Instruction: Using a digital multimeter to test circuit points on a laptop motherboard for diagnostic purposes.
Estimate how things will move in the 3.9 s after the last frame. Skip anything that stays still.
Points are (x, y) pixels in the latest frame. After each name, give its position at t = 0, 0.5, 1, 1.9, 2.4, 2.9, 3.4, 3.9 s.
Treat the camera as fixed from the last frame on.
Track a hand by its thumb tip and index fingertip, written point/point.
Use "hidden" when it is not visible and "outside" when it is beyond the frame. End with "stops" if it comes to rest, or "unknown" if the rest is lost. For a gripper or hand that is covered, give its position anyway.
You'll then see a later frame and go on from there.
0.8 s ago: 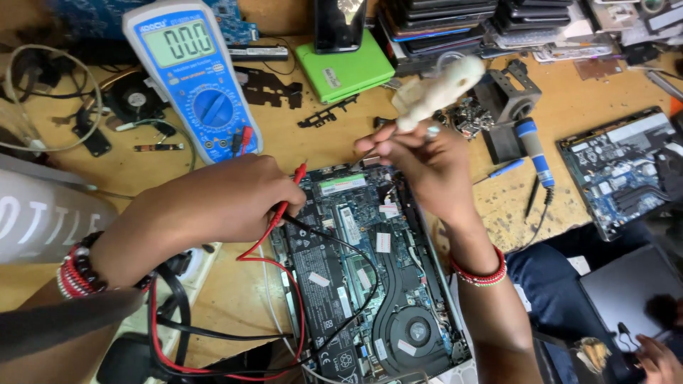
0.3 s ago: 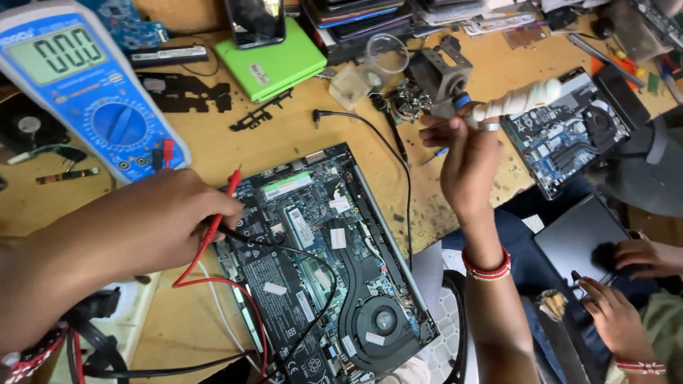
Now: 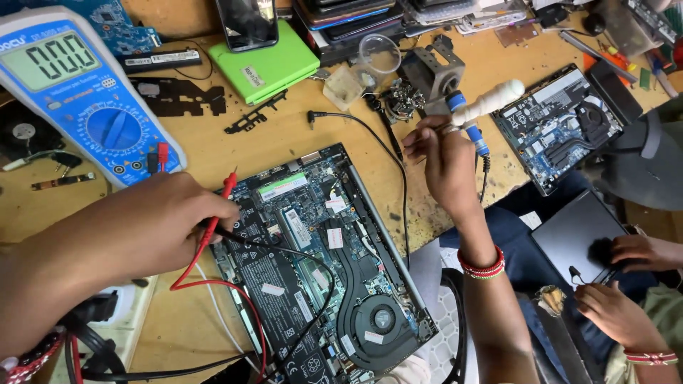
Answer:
white-handled screwdriver: (477, 108) (478, 107) (330, 119) (274, 135) (243, 139) (252, 119) (254, 117) (295, 98)
left hand: (187, 228)/(226, 235) (180, 231)/(225, 233) (168, 234)/(205, 251) (168, 233)/(198, 255) (166, 234)/(210, 247) (186, 239)/(206, 247) (190, 241)/(207, 247) (200, 243)/(205, 245)
right hand: (430, 129)/(420, 131) (428, 129)/(415, 137) (300, 152)/(315, 130) (247, 169)/(270, 106) (256, 128)/(238, 119) (230, 176)/(227, 163) (241, 175)/(228, 162) (267, 160)/(257, 145)

